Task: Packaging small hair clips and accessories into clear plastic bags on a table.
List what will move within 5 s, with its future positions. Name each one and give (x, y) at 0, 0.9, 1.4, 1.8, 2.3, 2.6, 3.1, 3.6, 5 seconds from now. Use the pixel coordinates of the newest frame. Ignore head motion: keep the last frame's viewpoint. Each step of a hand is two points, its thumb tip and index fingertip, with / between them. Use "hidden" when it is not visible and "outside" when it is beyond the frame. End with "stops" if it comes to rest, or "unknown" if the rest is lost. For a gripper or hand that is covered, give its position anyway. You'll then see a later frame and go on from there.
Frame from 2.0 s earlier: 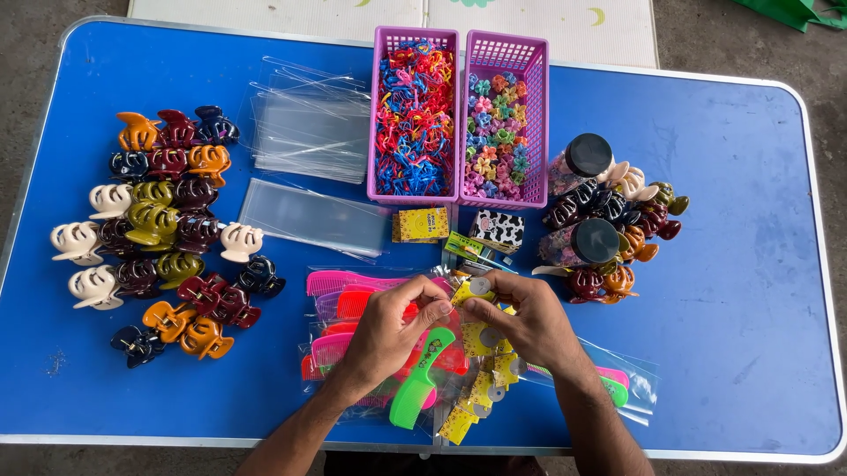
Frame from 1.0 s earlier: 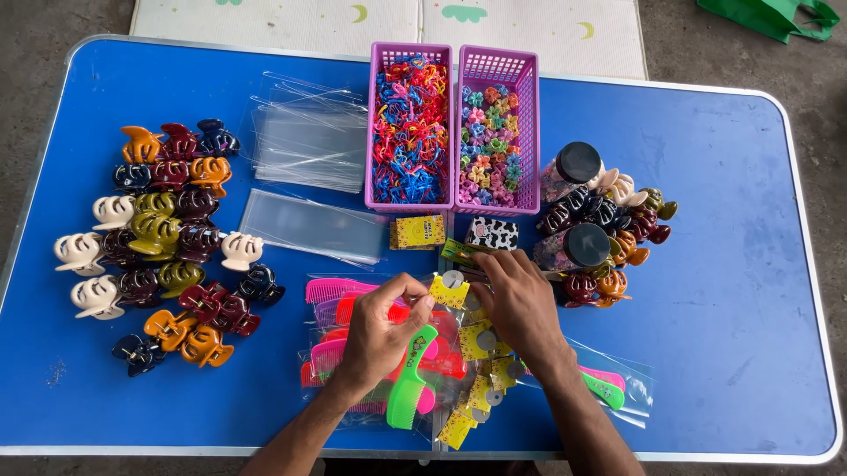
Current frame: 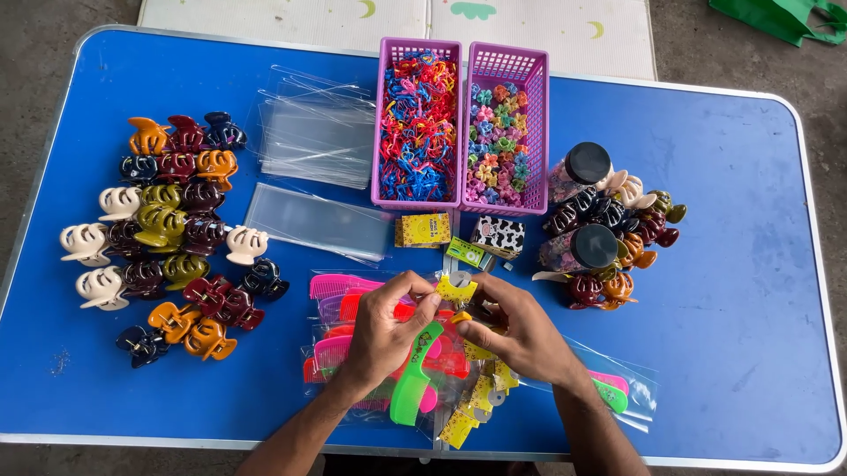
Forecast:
green comb in clear bag: (413, 374) (418, 373) (425, 371) (388, 357) (388, 390) stops
green comb in clear bag: (610, 394) (610, 394) (610, 394) (610, 394) (610, 394) (610, 394) (567, 373) (569, 364) (448, 358)
yellow header card: (457, 287) (464, 299) (475, 294) (475, 276) (484, 413) stops
small blue and orange stapler: (475, 315) (474, 312) (480, 304) (514, 259) (474, 274) (483, 274) stops
left hand: (436, 296)/(436, 309) (440, 303)/(440, 314) (452, 315)/(448, 307) (435, 316)/(434, 308) (414, 279)/(415, 274) (414, 277)/(414, 274) (413, 279)/(407, 272) (415, 299)/(412, 288) (429, 300)/(436, 300)
right hand: (454, 324)/(444, 288) (454, 324)/(449, 300) (466, 310)/(458, 293) (514, 271)/(509, 235) (468, 283)/(468, 243) (476, 284)/(476, 252) (571, 390)/(591, 343) (572, 378)/(581, 367) (460, 306)/(456, 304)

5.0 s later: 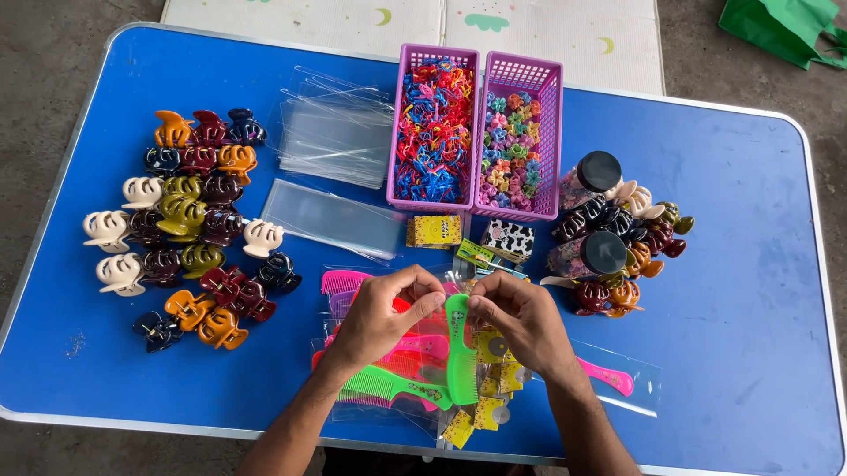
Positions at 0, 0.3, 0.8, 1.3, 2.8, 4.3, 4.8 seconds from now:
green comb in clear bag: (459, 350) (462, 350) (467, 355) (450, 373) (448, 369) (457, 371) (456, 372)

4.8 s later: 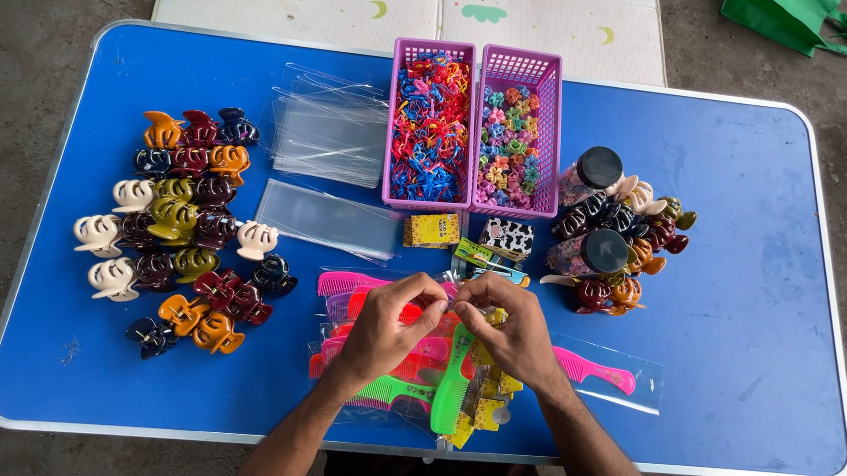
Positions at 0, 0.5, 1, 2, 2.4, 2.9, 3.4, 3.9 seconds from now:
green comb in clear bag: (453, 378) (454, 383) (453, 387) (440, 368) stops
left hand: (442, 306)/(450, 308) (447, 311)/(453, 309) (446, 311)/(447, 313) (428, 293)/(432, 293) stops
right hand: (458, 304)/(453, 302) (455, 304)/(452, 307) (461, 310)/(455, 312) (484, 295)/(476, 291) (478, 290)/(471, 288) (479, 295)/(474, 295) stops

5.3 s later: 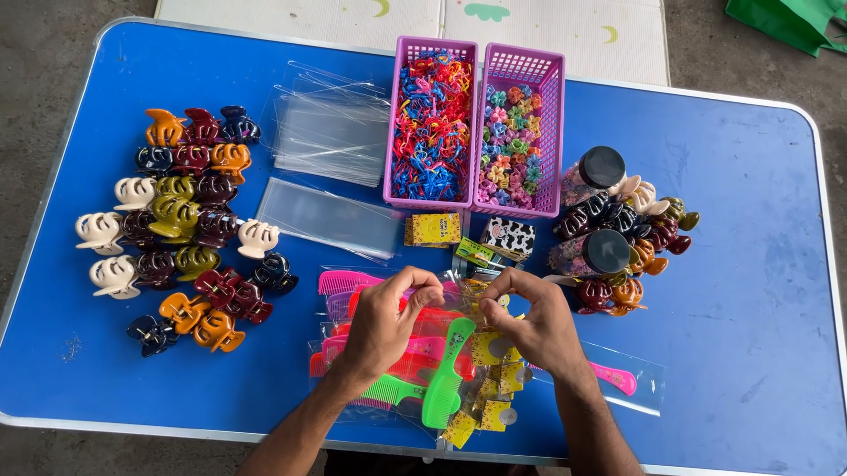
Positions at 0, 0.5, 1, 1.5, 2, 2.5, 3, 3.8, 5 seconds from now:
green comb in clear bag: (446, 374) (432, 357) (436, 368) (435, 372) (433, 372) (425, 370) stops
left hand: (437, 294)/(442, 294) (420, 282)/(425, 282) (437, 292)/(439, 292) (449, 304)/(450, 298) (442, 298)/(444, 298) (427, 289)/(429, 291) (427, 291)/(430, 291) (428, 291)/(431, 291) (440, 288)/(436, 260)
right hand: (481, 308)/(476, 303) (500, 285)/(493, 279) (475, 291)/(467, 293) (470, 295)/(461, 298) (475, 286)/(468, 290) (448, 244)/(436, 231) (438, 251)/(438, 228) (446, 231)/(441, 230) (479, 271)/(469, 267)

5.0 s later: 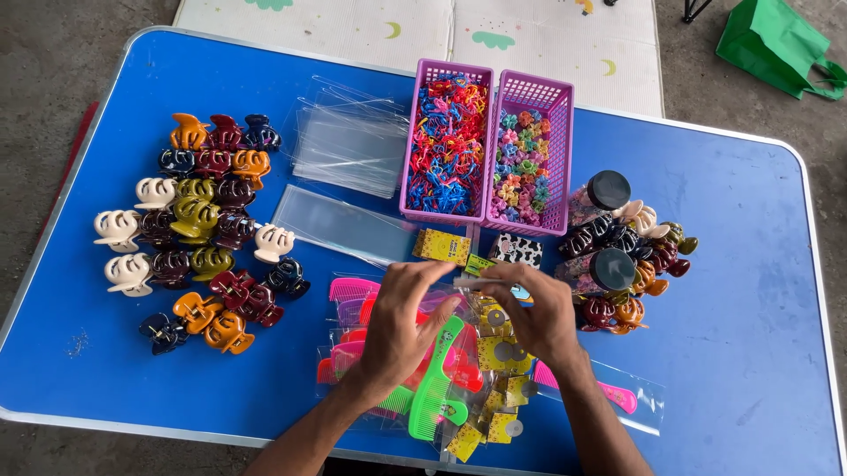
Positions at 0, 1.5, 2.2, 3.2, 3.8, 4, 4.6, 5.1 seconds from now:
yellow header card: (471, 283) (460, 299) (462, 312) (474, 321) (468, 320) (461, 322) (465, 327) (466, 315)
yellow header card: hidden (489, 299) (470, 309) (483, 317) hidden hidden hidden (475, 312)
left hand: (454, 297)/(451, 269) (454, 310)/(455, 304) (459, 324)/(459, 312) (466, 337)/(466, 318) (479, 335)/(472, 304) (480, 342)/(468, 304) (476, 351)/(472, 301) (466, 342)/(464, 292)
right hand: (492, 282)/(483, 277) (498, 299)/(494, 289) (455, 332)/(471, 267) (468, 344)/(460, 281) (473, 347)/(455, 296) (473, 350)/(467, 290) (493, 353)/(471, 298) (465, 353)/(468, 295)

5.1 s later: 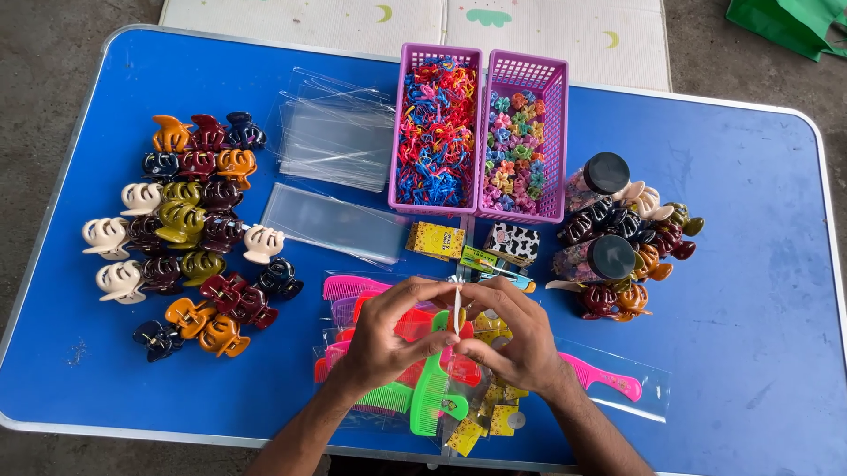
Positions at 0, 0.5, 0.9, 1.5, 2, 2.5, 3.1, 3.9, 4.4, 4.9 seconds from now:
yellow header card: (455, 312) (453, 309) (450, 304) (449, 305) (441, 293) (422, 284) (457, 312) (471, 301) (469, 309) (468, 307)
yellow header card: (459, 312) (458, 309) (454, 304) (455, 305) (473, 299) (434, 241) stops
left hand: (456, 341)/(453, 288) (451, 334)/(454, 287) (450, 326)/(451, 281) (457, 337)/(452, 283) (450, 324)/(446, 271) (439, 302)/(431, 252) (445, 304)/(454, 282) (446, 313)/(455, 304) (454, 321)/(464, 308) (452, 318)/(453, 302)
right hand: (455, 351)/(458, 291) (457, 347)/(458, 293) (454, 343)/(454, 288) (452, 340)/(452, 283) (486, 304)/(467, 286) (495, 275)/(496, 238) (497, 282)/(489, 269) (484, 297)/(499, 275) (463, 321)/(463, 279) (476, 313)/(469, 280)

